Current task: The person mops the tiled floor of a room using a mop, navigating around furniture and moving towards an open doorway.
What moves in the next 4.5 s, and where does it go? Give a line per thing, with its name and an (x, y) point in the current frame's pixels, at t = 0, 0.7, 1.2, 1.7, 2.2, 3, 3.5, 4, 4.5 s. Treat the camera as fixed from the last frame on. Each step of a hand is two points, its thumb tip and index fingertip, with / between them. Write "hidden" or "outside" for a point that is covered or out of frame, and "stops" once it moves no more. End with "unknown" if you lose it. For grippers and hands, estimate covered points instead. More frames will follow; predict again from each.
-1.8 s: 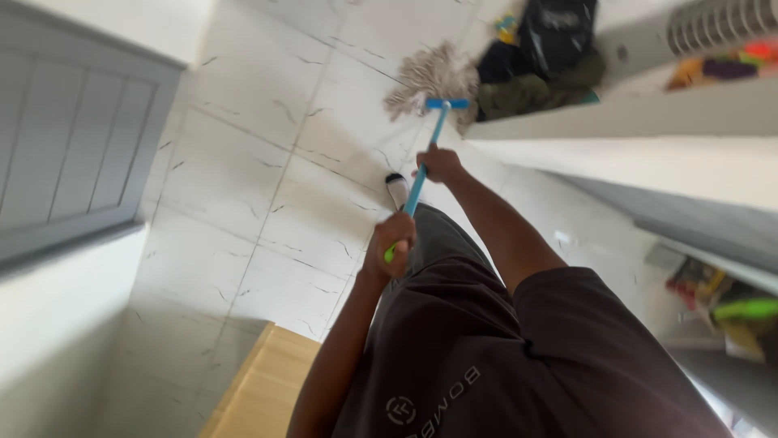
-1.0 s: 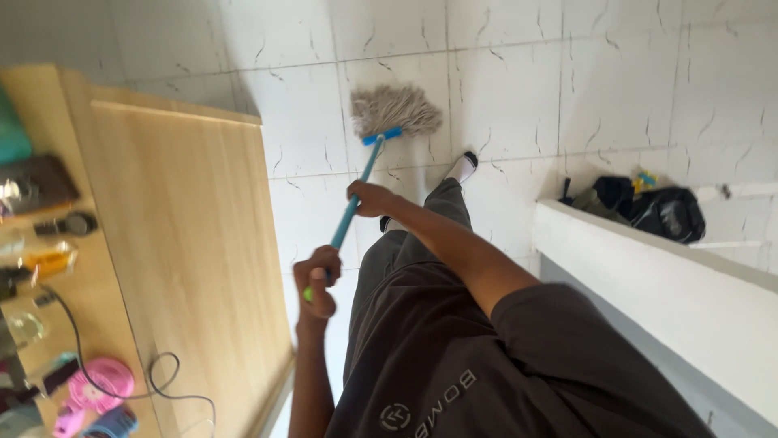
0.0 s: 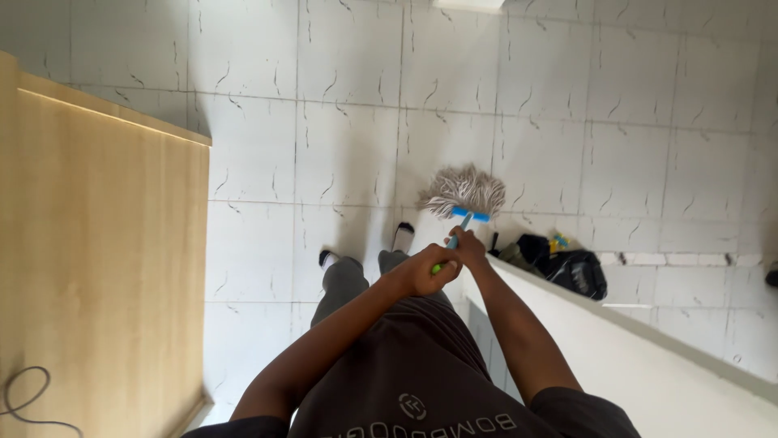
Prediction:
string mop with blue handle: (468, 219) (333, 196) (294, 217) (269, 223) (189, 255) (140, 278) (154, 276) (291, 244) (380, 244)
left hand: (453, 267)/(447, 278) (368, 253)/(373, 256) (386, 212)/(377, 217) (352, 213)/(345, 211) (270, 229)/(272, 241) (251, 265)/(247, 259) (264, 262)/(257, 254) (363, 250)/(357, 241) (424, 252)/(416, 246)
right hand: (439, 240)/(448, 231) (343, 231)/(338, 212) (371, 221)/(343, 208) (328, 272)/(342, 265) (218, 308)/(233, 289) (167, 325)/(186, 315) (201, 312)/(221, 303) (333, 308)/(354, 306) (399, 273)/(416, 280)

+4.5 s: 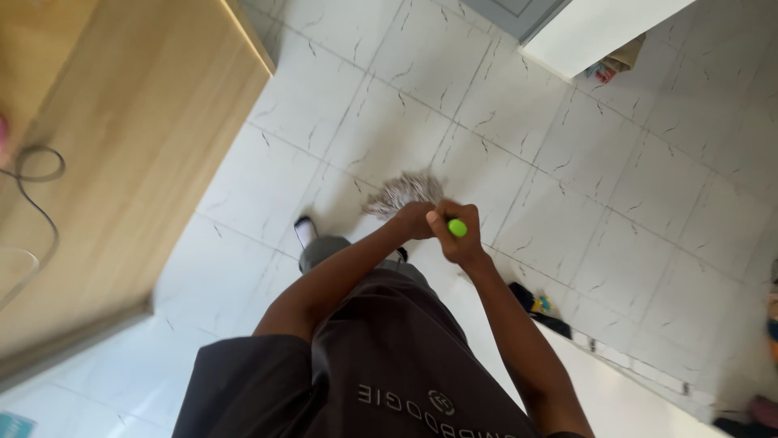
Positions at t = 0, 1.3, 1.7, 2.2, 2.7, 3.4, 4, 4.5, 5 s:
string mop with blue handle: (411, 197) (291, 149) (366, 159) (490, 218) (521, 246) (370, 213) (460, 229) (504, 193) (359, 121)
left hand: (438, 232)/(432, 225) (247, 180)/(265, 170) (338, 194)/(339, 201) (444, 248)/(443, 252) (466, 288)/(453, 272) (338, 300)/(322, 284) (418, 298)/(401, 287) (460, 211)/(457, 217) (326, 233)/(319, 246)
right hand: (432, 213)/(443, 228) (259, 177)/(282, 192) (328, 172)/(339, 190) (423, 219)/(425, 236) (449, 258)/(460, 250) (320, 223)/(325, 223) (402, 245)/(408, 243) (449, 223)/(451, 222) (344, 191)/(343, 190)

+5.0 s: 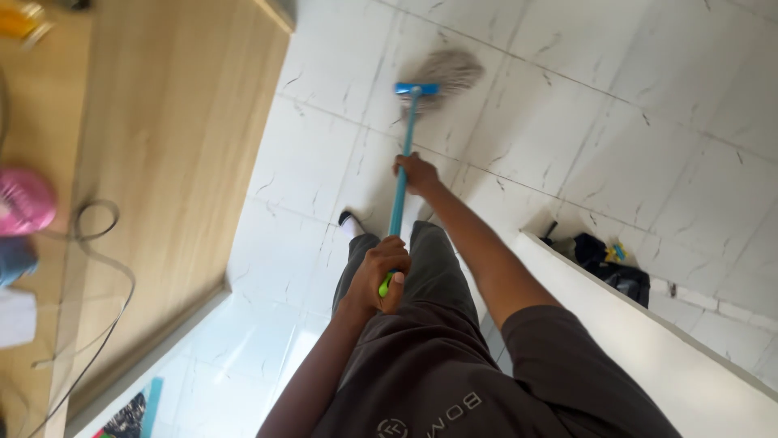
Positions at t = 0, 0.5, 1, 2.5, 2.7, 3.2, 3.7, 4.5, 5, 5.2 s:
string mop with blue handle: (413, 107) (251, 225) (242, 184) (188, 309) (193, 270) (209, 221) (196, 313) (267, 248) (419, 217) (487, 241)
left hand: (404, 273)/(394, 280) (313, 323)/(301, 319) (277, 294)/(285, 282) (210, 417)/(222, 407) (222, 376)/(227, 368) (227, 317)/(238, 303) outside/(229, 422) (288, 395)/(288, 384) (422, 374)/(421, 359) (490, 401)/(488, 387)
right hand: (399, 176)/(397, 174) (289, 252)/(296, 243) (302, 209)/(307, 196) (270, 306)/(268, 291) (269, 271)/(269, 256) (284, 224)/(283, 209) (279, 292)/(273, 280) (304, 260)/(309, 248) (405, 239)/(411, 234) (453, 252)/(458, 247)

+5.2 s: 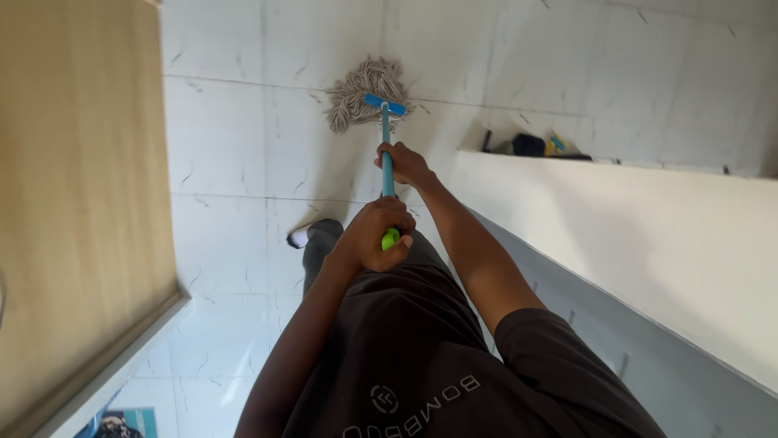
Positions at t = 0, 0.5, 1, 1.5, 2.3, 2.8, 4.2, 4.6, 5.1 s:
string mop with blue handle: (385, 119) (459, 134) (380, 184) (408, 202) (473, 127) (305, 161) (192, 203) (348, 199) (440, 243)
left hand: (404, 247)/(402, 239) (439, 254)/(439, 250) (260, 317)/(278, 306) (316, 324)/(318, 319) (423, 254)/(423, 248) (292, 286)/(300, 276) (268, 205)/(264, 205) (386, 217)/(384, 217) (453, 259)/(449, 261)
right hand: (377, 161)/(381, 156) (428, 170)/(434, 168) (320, 216)/(333, 213) (367, 224)/(368, 220) (430, 170)/(437, 172) (314, 198)/(324, 186) (212, 298)/(236, 301) (346, 309)/(363, 325) (432, 330)/(443, 346)

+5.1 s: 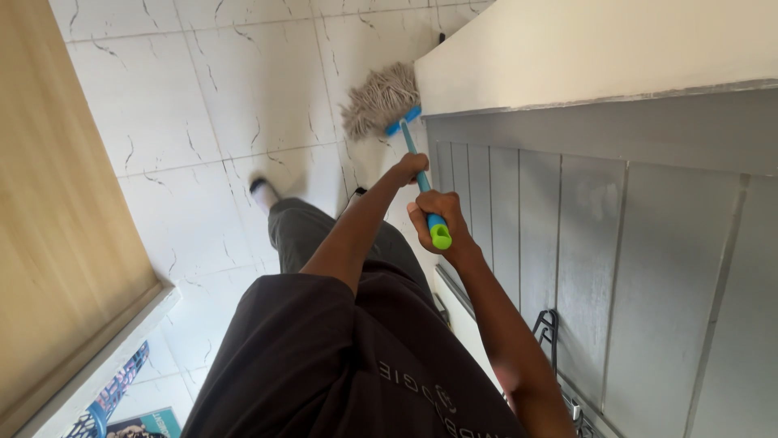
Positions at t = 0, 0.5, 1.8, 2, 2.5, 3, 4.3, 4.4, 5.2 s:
string mop with blue handle: (406, 133) (323, 138) (231, 151) (305, 128) (393, 123) (403, 117) (409, 215) (410, 209) (430, 164)
left hand: (428, 163)/(425, 167) (352, 148)/(353, 152) (281, 170)/(283, 172) (347, 161)/(348, 164) (391, 151)/(395, 152) (424, 237)/(408, 219) (336, 298)/(330, 296) (339, 298)/(332, 296) (395, 254)/(388, 257)
right hand: (411, 206)/(426, 221) (288, 222)/(315, 218) (235, 270)/(260, 270) (314, 239)/(335, 249) (374, 206)/(392, 202) (377, 172)/(383, 162) (363, 203)/(362, 207) (364, 200)/(363, 204) (383, 194)/(386, 194)

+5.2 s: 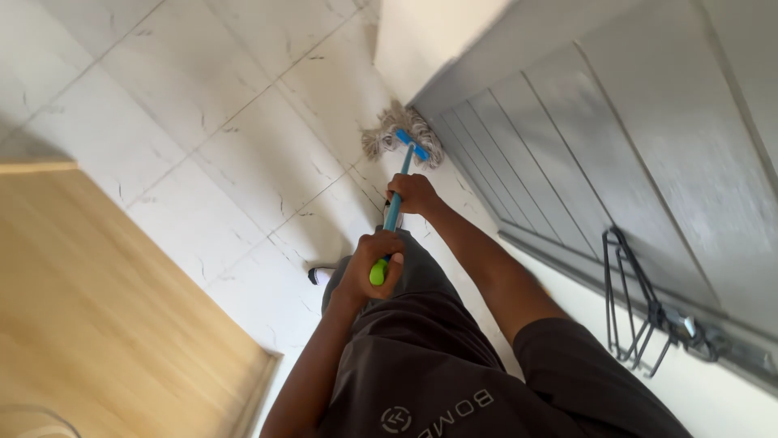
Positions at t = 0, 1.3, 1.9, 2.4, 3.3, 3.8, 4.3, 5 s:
string mop with blue handle: (408, 156) (172, 366) (189, 192) (256, 109) (117, 289) outside (219, 429) outside
left hand: (399, 258)/(394, 264) outside (189, 267)/(196, 276) (266, 146)/(270, 155) (136, 314)/(145, 308) (74, 433)/(101, 423) (213, 380)/(234, 353) (256, 366)/(260, 360)
right hand: (394, 201)/(396, 199) (233, 373)/(239, 359) (235, 225)/(250, 213) (293, 149)/(302, 142) (207, 274)/(197, 267) (182, 390)/(167, 393) outside outside

